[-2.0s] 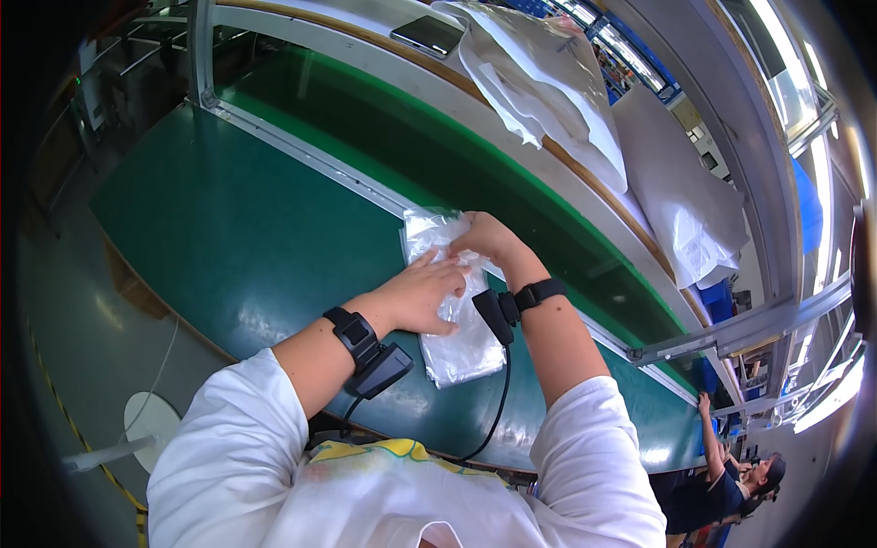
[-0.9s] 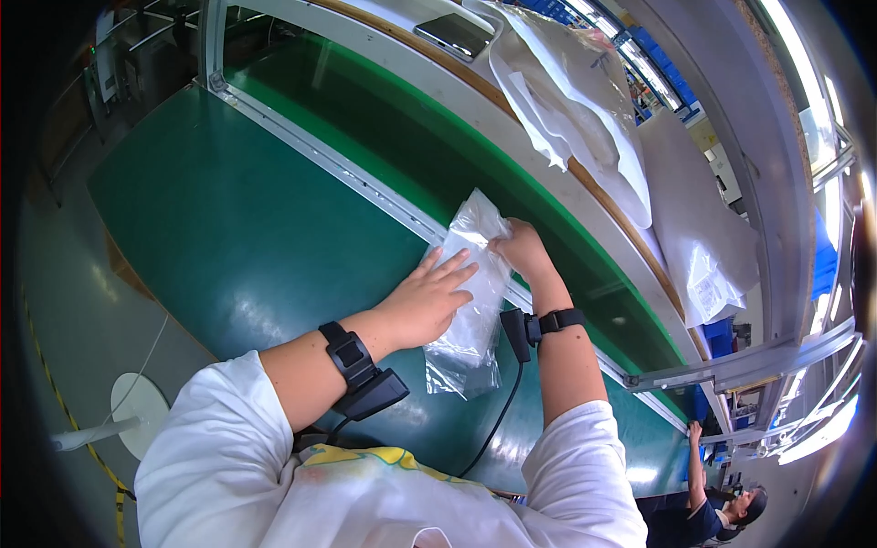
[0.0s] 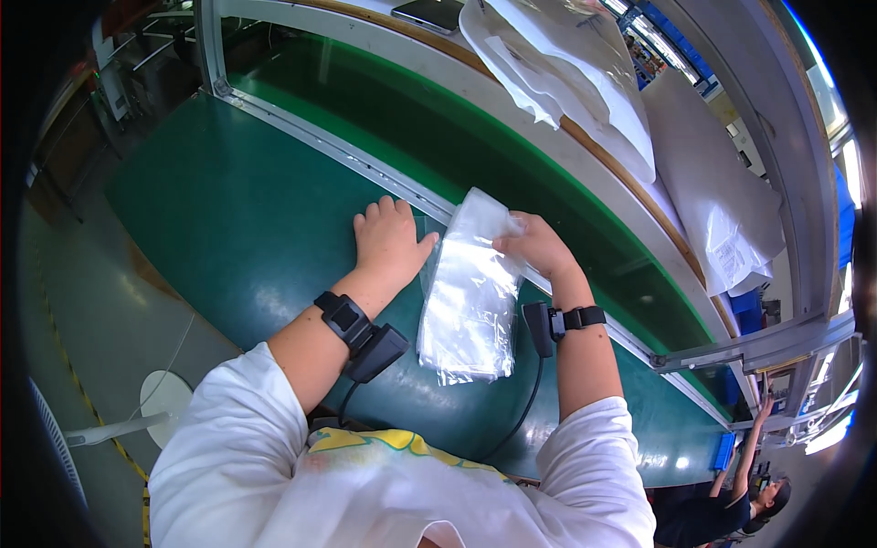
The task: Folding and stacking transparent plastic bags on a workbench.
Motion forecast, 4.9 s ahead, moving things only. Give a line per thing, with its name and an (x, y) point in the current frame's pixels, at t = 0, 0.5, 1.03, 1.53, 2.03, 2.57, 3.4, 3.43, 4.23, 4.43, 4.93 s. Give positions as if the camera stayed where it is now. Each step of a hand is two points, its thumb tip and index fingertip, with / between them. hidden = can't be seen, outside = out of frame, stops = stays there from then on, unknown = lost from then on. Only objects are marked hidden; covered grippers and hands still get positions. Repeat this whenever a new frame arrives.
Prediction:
stack of clear plastic bags: (471, 288) (466, 296) (462, 295) (464, 293) (470, 269) (473, 267) (481, 250) (480, 250) (488, 241) stops
left hand: (428, 235)/(403, 220) (442, 219)/(441, 214) (448, 212)/(461, 206) (450, 216)/(467, 208) (452, 185)/(474, 197) (473, 266)/(481, 236) (476, 257)/(475, 215) (475, 260)/(472, 212) (468, 305)/(489, 278) (469, 306)/(490, 277) (476, 307)/(494, 279)
right hand: (492, 246)/(505, 217) (492, 252)/(493, 238) (483, 248)/(479, 223) (485, 246)/(485, 228) (501, 234)/(501, 219) (505, 219)/(505, 208) (500, 232)/(495, 219) (498, 233)/(494, 219) (500, 219)/(506, 209) (521, 225)/(544, 215) (515, 237)/(497, 212)

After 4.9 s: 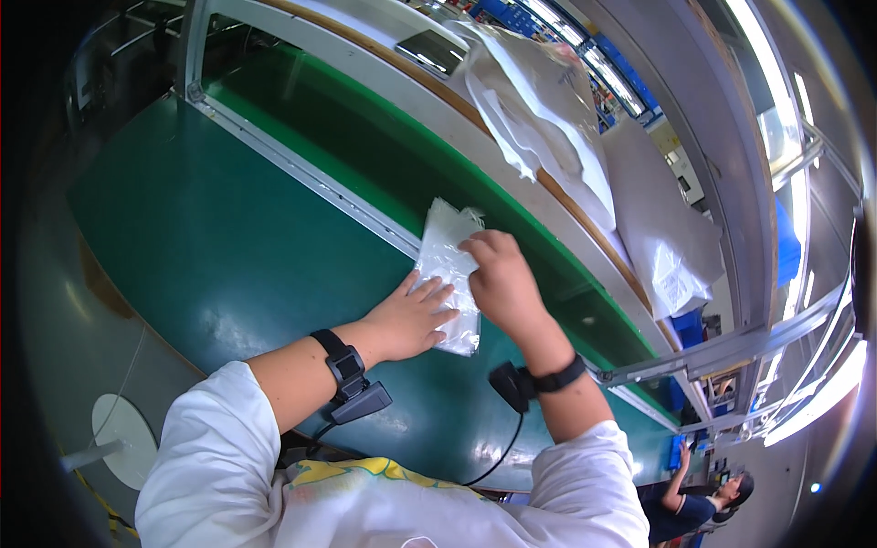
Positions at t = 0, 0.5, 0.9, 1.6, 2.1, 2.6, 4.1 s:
folded bundle of plastic bags: hidden hidden hidden (544, 143) (533, 338) (471, 263) (462, 206)
large white sack with handwriting: (541, 112) (557, 111) (532, 97) (534, 107) stops
left hand: (439, 336)/(454, 309) (443, 337)/(459, 311) (440, 338)/(454, 311) (438, 338)/(454, 310) (435, 336)/(450, 306) (434, 338)/(450, 311) (453, 325)/(464, 293)
right hand: (481, 272)/(466, 249) (587, 103)/(588, 68) (540, 134)/(544, 101) (597, 188)/(587, 141) (592, 351)/(582, 318) (511, 278)/(502, 253) (559, 167)/(553, 146)

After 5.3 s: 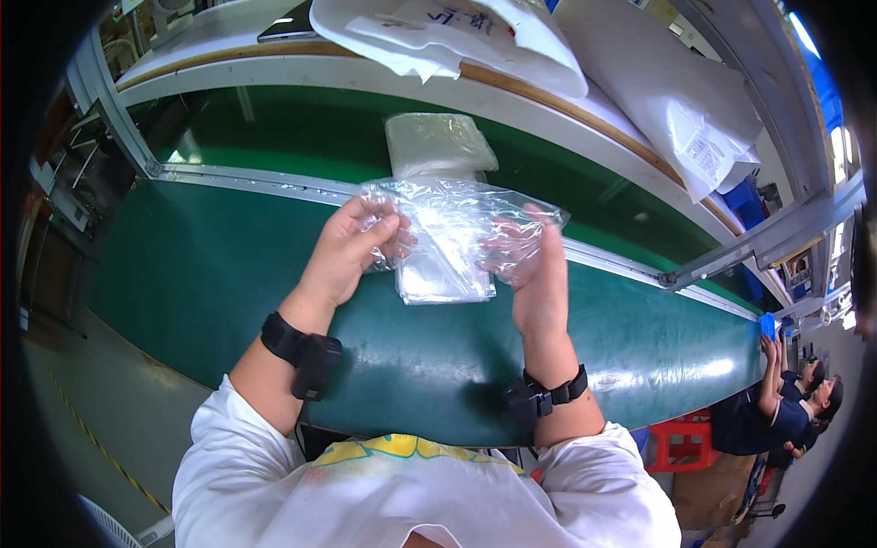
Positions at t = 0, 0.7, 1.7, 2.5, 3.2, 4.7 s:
single crinkled clear plastic bag: (463, 226) (479, 343) (562, 341) (546, 323) (554, 326) (575, 330)
left hand: (395, 221)/(397, 213) (496, 377)/(486, 311) (462, 188)/(474, 145) (450, 204)/(449, 184) (437, 226)/(442, 197) (443, 285)/(440, 251)
right hand: (545, 230)/(526, 218) (529, 321)/(510, 304) (577, 307)/(569, 302) (574, 302)/(567, 300) (575, 303)/(569, 302) (585, 297)/(577, 285)

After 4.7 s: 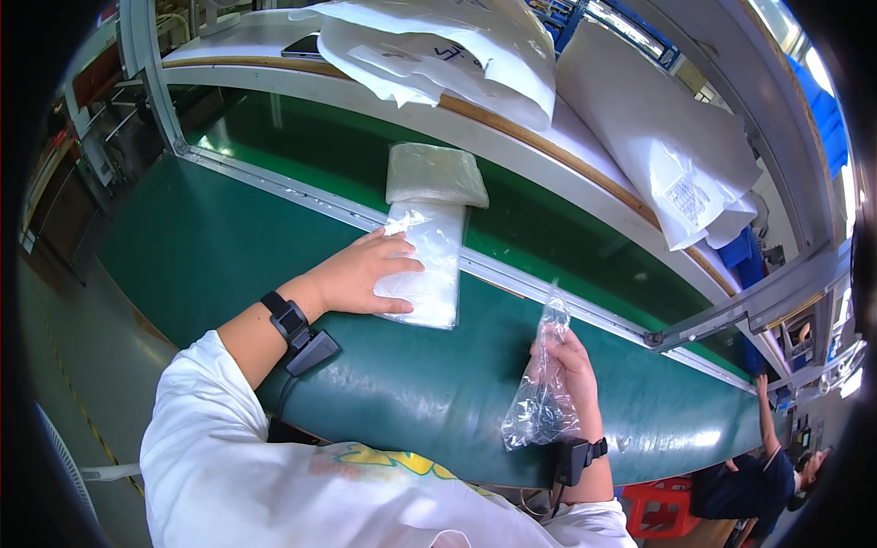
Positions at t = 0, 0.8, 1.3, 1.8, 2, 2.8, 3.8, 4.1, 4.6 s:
folded bundle of plastic bags: (436, 175) (436, 175) (436, 175) (436, 175) (436, 175) (436, 175) (434, 175) (449, 176) (525, 200)
single crinkled clear plastic bag: (544, 377) (430, 251) (445, 252) (455, 266) (437, 257) (434, 258) (430, 250) stops
left hand: (409, 307)/(413, 275) (394, 261)/(398, 230) unknown
right hand: (553, 341)/(547, 328) (444, 230)/(452, 223) (466, 226)/(470, 219) (498, 219)/(498, 216) (502, 197)/(506, 188) (436, 212)/(430, 204) (459, 170)/(487, 196) (485, 173)/(492, 187) (530, 191)/(546, 171)

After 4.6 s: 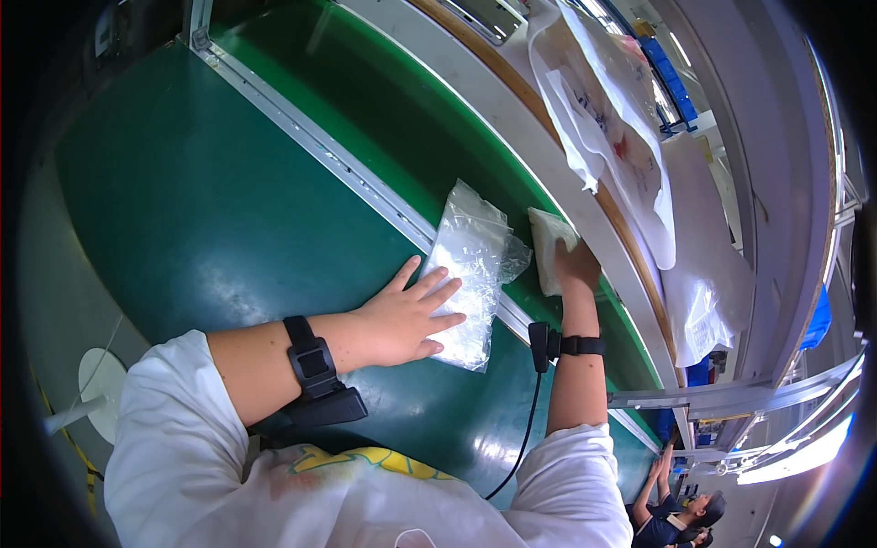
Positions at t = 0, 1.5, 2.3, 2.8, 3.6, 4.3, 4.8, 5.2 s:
folded bundle of plastic bags: (554, 249) (553, 267) (553, 267) (553, 267) (553, 267) (553, 267) (552, 265) (555, 257)
right hand: (559, 242)/(578, 228) (525, 224)/(528, 221) (508, 251)/(522, 247) (474, 269)/(504, 246) (462, 268)/(504, 244) (470, 266)/(487, 247) (525, 259)/(556, 247) (571, 255)/(580, 247)

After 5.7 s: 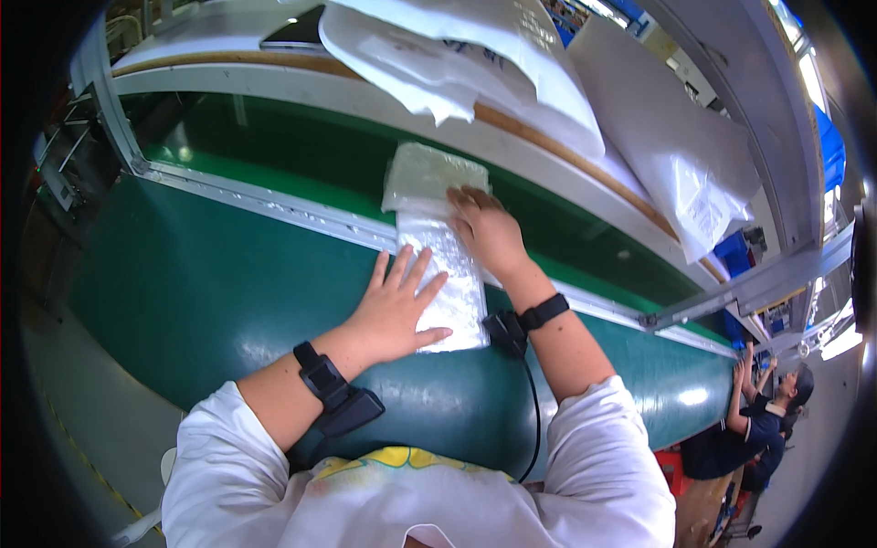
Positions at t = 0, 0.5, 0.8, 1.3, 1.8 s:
stack of clear plastic bags: (441, 267) (441, 267) (428, 269) (441, 268) (416, 268)
left hand: (446, 332)/(445, 275) (443, 337)/(439, 276) (436, 330)/(435, 270) (427, 323)/(430, 277) (394, 286)/(390, 255)
right hand: (459, 222)/(454, 192) (485, 311)/(492, 290) (447, 319)/(454, 293) (484, 307)/(485, 301) (483, 275)/(473, 276)

